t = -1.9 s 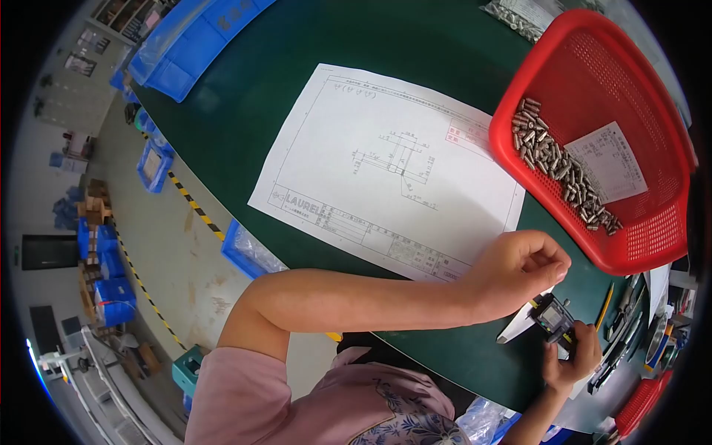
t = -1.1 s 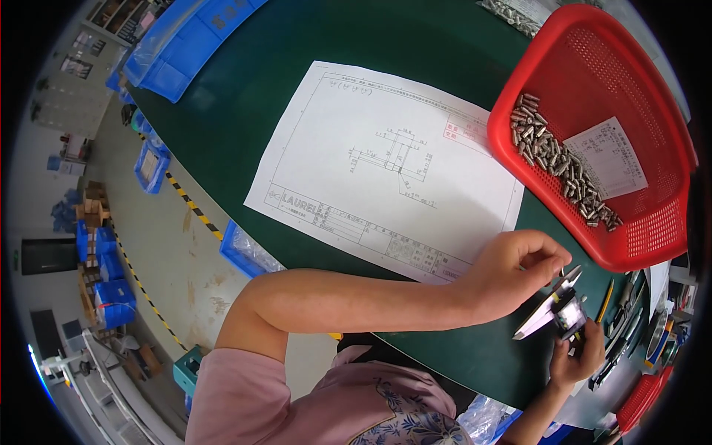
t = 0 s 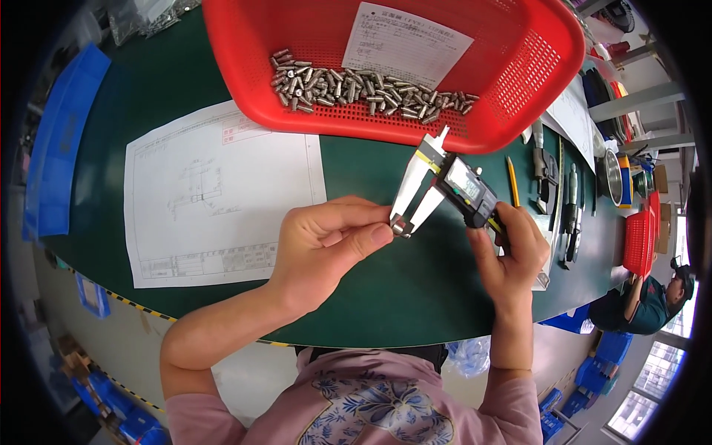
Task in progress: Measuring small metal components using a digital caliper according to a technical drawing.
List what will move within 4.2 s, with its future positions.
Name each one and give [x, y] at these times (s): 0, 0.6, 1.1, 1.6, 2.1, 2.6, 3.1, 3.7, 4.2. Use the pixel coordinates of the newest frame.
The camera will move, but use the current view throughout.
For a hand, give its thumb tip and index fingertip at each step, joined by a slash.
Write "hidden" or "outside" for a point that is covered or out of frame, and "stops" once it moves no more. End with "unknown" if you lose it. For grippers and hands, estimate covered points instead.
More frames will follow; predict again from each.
digital caliper: [469, 191] [454, 198] [503, 188] [505, 187] [513, 185] [513, 186] [510, 185] [498, 222] [436, 258]
small steel pin: [399, 225] [387, 229] [425, 225] [430, 226] [431, 230] [431, 230] [427, 227] [395, 210] [370, 197]
left hand: [381, 234]/[393, 219] [383, 242]/[382, 214] [422, 238]/[419, 222] [426, 239]/[422, 225] [428, 239]/[420, 228] [428, 241]/[420, 228] [422, 238]/[414, 228] [399, 203]/[400, 189] [352, 198]/[371, 181]
right hand: [466, 227]/[493, 208] [458, 228]/[492, 214] [501, 220]/[519, 199] [511, 224]/[525, 198] [518, 221]/[529, 194] [518, 222]/[529, 195] [515, 220]/[528, 192] [486, 254]/[517, 225] [428, 276]/[493, 253]

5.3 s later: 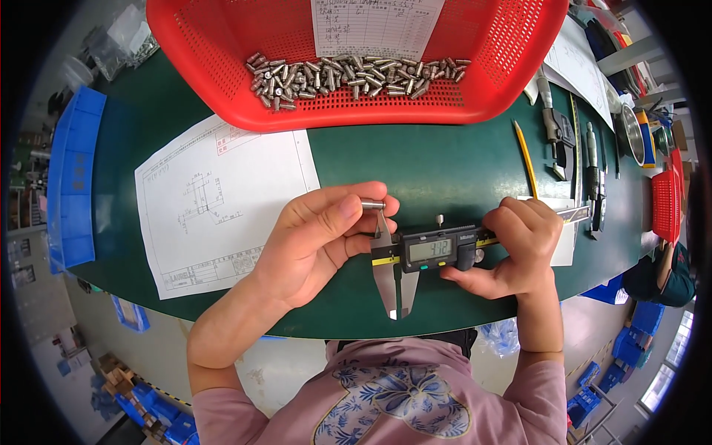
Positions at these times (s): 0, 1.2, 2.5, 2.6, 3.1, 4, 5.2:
digital caliper: [439, 248] [431, 244] [420, 236] [423, 233] [425, 239] stops
small steel pin: [373, 205] [368, 201] [350, 175] [358, 183] [362, 190] [358, 192] [351, 180]
left hand: [340, 199]/[381, 189] [338, 196]/[377, 182] [330, 169]/[361, 159] [330, 177]/[366, 169] [332, 182]/[366, 174] [331, 186]/[367, 176] [331, 178]/[357, 170]
right hand: [440, 263]/[505, 244] [453, 265]/[481, 227] [444, 258]/[474, 218] [448, 255]/[470, 215] [452, 255]/[468, 217] [454, 254]/[468, 220] [444, 258]/[475, 223]

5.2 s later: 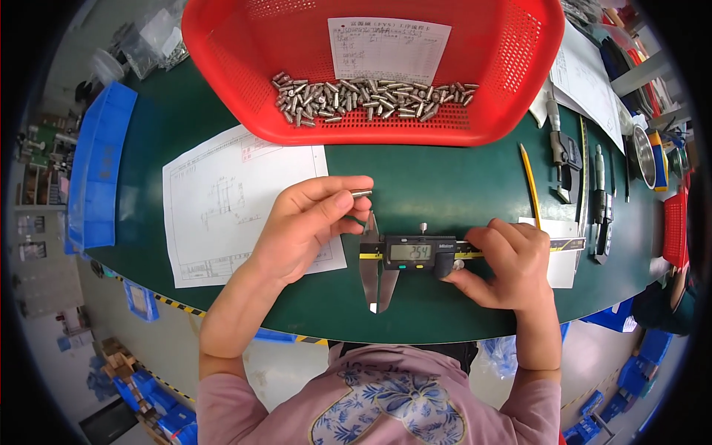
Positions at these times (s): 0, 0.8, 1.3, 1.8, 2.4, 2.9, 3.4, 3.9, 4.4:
digital caliper: [422, 253] [424, 255] [425, 255] [426, 256] [425, 260] [422, 256] [417, 256] [433, 240] [421, 252]
small steel pin: [360, 194] [366, 206] [365, 206] [367, 209] [367, 213] hidden hidden hidden hidden
small steel pin: hidden hidden hidden hidden hidden hidden hidden [357, 193] [366, 207]
left hand: [342, 191]/[367, 185] [342, 202]/[371, 193] [341, 202]/[370, 193] [342, 204]/[371, 195] [343, 208]/[371, 201] [338, 167]/[344, 153] [349, 108]/[344, 99] [337, 187]/[367, 180] [343, 204]/[379, 192]
right hand: [443, 272]/[474, 241] [450, 273]/[467, 237] [452, 274]/[465, 237] [446, 274]/[473, 240] [456, 275]/[463, 239] [446, 271]/[473, 240] [446, 272]/[471, 241] [457, 259]/[499, 234] [448, 268]/[480, 235]

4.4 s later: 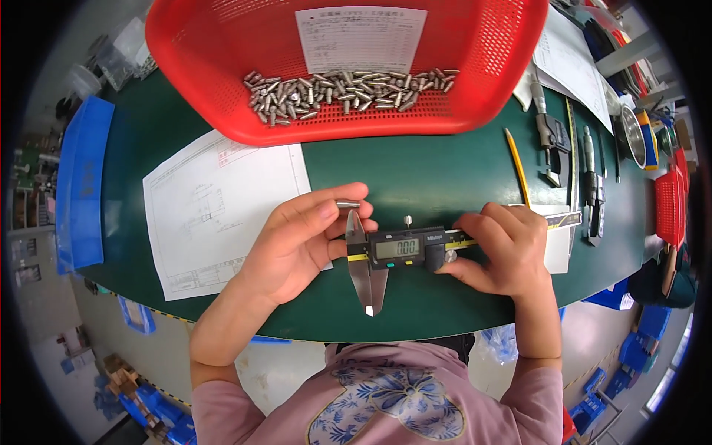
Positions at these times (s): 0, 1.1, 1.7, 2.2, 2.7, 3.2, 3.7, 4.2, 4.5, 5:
digital caliper: [408, 247] [415, 250] [411, 247] [401, 255] [413, 247] [414, 255] [415, 256] [418, 260] [414, 259] [429, 248]
small steel pin: [348, 205] [350, 209] [312, 137] hidden hidden hidden hidden hidden hidden hidden
small steel pin: hidden hidden hidden hidden [337, 189] [344, 203] [347, 215] [349, 220] [346, 217] [363, 207]
left hand: [323, 204]/[360, 187] [327, 209]/[361, 191] [312, 148]/[317, 128] [320, 88]/[318, 87] [319, 184]/[309, 190] [324, 207]/[335, 197] [322, 215]/[341, 203] [322, 221]/[341, 209] [320, 221]/[341, 203] [346, 217]/[357, 201]
right hand: [437, 261]/[469, 225] [453, 261]/[459, 226] [438, 263]/[465, 229] [436, 266]/[463, 233] [439, 261]/[467, 229] [437, 268]/[463, 231] [439, 268]/[461, 230] [446, 270]/[455, 230] [450, 267]/[456, 230] [457, 261]/[460, 223]

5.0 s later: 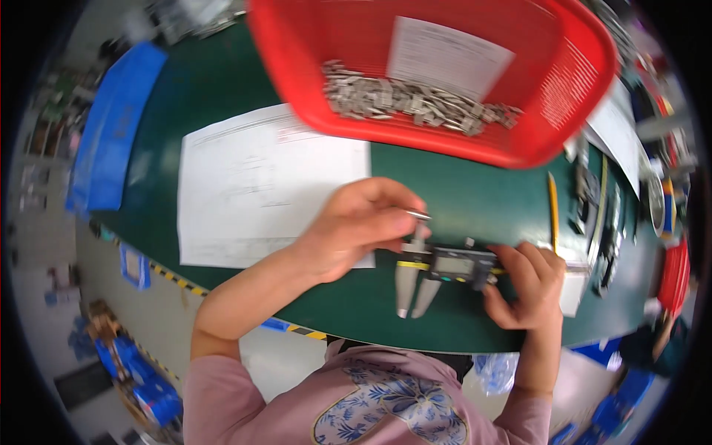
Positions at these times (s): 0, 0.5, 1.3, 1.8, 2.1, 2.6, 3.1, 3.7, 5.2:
digital caliper: [463, 266] [493, 265] [526, 215] [505, 219] [506, 217] [501, 223] [491, 218] [525, 198] [513, 219]
small steel pin: [418, 215] [436, 217] [426, 237] [416, 240] [414, 243] [414, 246] [410, 240] hidden hidden
left hand: [403, 220]/[413, 208] [429, 217]/[434, 209] [420, 250]/[423, 228] [413, 250]/[413, 231] [411, 252]/[410, 233] [412, 257]/[412, 235] [407, 248]/[408, 227] [405, 103]/[403, 100] [427, 249]/[431, 229]
right hand: [485, 283]/[496, 249] [489, 285]/[526, 256] [519, 245]/[544, 220] [503, 246]/[534, 226] [503, 245]/[535, 227] [504, 246]/[537, 237] [501, 244]/[535, 235] [522, 233]/[551, 222] [513, 243]/[544, 220]

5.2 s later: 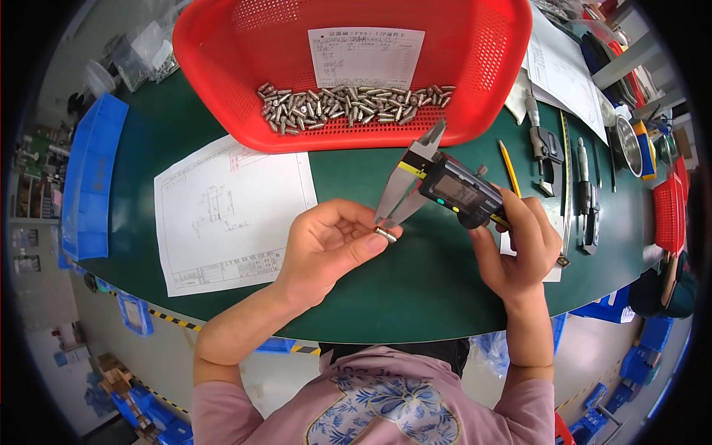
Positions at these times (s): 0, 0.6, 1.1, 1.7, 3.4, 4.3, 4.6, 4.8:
digital caliper: [463, 195] [457, 194] [453, 181] [487, 158] [450, 194] [498, 157] stops
left hand: [377, 242]/[378, 222] [380, 249]/[379, 223] [370, 219]/[363, 208] [346, 118]/[338, 116] [379, 249]/[377, 232] [356, 115]/[358, 108] [359, 108]/[358, 108] [370, 145]/[367, 140]
right hand: [470, 219]/[495, 188] [465, 224]/[499, 205] [470, 211]/[495, 188] [492, 196]/[518, 176] [464, 225]/[495, 209] [502, 195]/[526, 177] [503, 194]/[524, 178] [500, 197]/[521, 180]

